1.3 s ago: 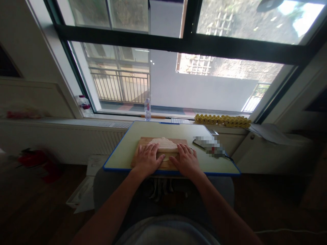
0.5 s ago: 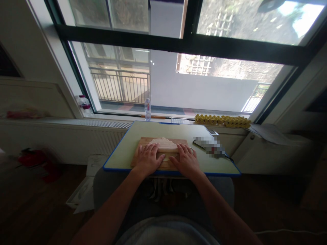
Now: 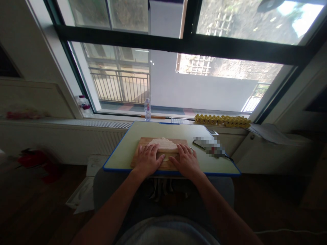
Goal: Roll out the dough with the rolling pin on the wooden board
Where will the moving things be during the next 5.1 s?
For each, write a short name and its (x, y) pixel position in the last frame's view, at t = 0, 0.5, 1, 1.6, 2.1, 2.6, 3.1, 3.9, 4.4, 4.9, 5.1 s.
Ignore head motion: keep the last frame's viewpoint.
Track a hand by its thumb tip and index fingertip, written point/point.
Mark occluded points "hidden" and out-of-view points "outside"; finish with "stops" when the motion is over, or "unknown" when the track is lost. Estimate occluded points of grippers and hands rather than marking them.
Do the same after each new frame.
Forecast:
left hand: (163, 154)/(159, 145) (163, 154)/(159, 144) (163, 155)/(159, 145) (164, 152)/(159, 142) (163, 163)/(159, 150) (162, 160)/(158, 147) (163, 160)/(159, 147) (163, 156)/(159, 144) (162, 159)/(158, 146) (164, 155)/(159, 145) (163, 155)/(159, 145)

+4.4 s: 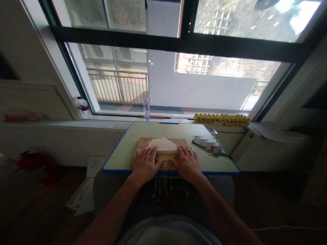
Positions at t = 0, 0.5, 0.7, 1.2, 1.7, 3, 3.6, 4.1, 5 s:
right hand: (171, 158)/(177, 146) (170, 154)/(176, 144) (170, 155)/(177, 144) (170, 155)/(176, 144) (170, 155)/(176, 144) (171, 158)/(177, 146) (171, 151)/(176, 143) (174, 158)/(178, 147) (174, 159)/(178, 148)

